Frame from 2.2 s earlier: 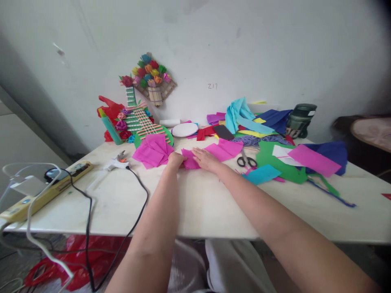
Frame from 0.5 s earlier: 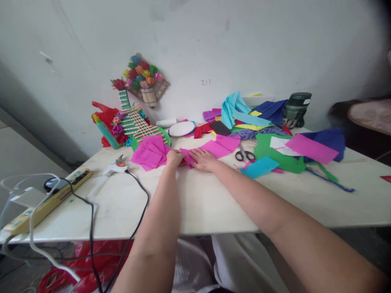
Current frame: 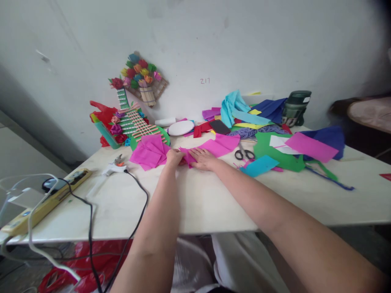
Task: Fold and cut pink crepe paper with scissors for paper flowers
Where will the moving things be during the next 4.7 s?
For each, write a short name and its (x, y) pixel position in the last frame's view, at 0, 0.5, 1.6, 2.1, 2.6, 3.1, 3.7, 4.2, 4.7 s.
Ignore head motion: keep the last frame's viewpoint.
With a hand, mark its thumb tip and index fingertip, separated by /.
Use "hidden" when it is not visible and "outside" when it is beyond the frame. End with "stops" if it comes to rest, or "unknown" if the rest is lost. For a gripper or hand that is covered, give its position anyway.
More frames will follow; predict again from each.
left hand: (185, 156)/(184, 156) (184, 155)/(183, 156) (187, 148)/(189, 154) (191, 156)/(189, 157) stops
right hand: (189, 163)/(189, 151) (191, 159)/(189, 151) (192, 162)/(191, 151) (191, 161)/(192, 148) (193, 164)/(195, 145) (202, 148)/(198, 139) (195, 158)/(191, 152) stops

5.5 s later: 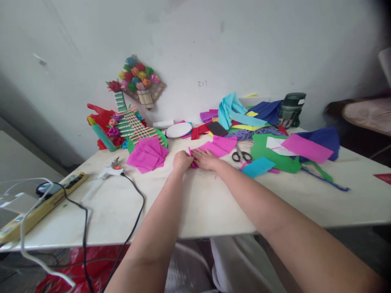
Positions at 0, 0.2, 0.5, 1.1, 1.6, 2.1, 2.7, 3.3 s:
left hand: (191, 160)/(191, 160) (192, 159)/(192, 159) (191, 158)/(193, 161) (192, 160)/(193, 161) (194, 161)/(191, 159) (195, 160)/(190, 161) (192, 157)/(192, 157) (188, 151)/(182, 147)
right hand: (193, 160)/(191, 153) (194, 160)/(192, 152) (194, 161)/(192, 151) (197, 158)/(193, 148) (196, 158)/(193, 149) (199, 153)/(196, 144) (201, 149)/(198, 139) (185, 150)/(194, 164)

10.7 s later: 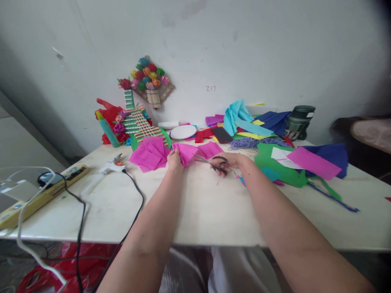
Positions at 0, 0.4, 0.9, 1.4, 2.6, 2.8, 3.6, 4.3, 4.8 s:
black-handled scissors: (211, 162) (204, 160) (203, 159) (200, 159) (197, 158) stops
right hand: (207, 162)/(212, 169) (201, 159)/(204, 166) (201, 158)/(202, 165) (197, 157)/(200, 165) stops

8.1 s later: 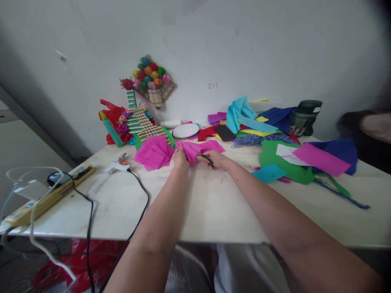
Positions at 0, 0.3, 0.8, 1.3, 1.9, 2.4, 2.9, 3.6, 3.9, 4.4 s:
left hand: (182, 146)/(182, 147) (182, 145)/(183, 146) (185, 144)/(186, 146) (185, 144)/(186, 146) (184, 144)/(184, 147) (184, 145)/(184, 147) (186, 142)/(187, 147) (189, 141)/(189, 147) stops

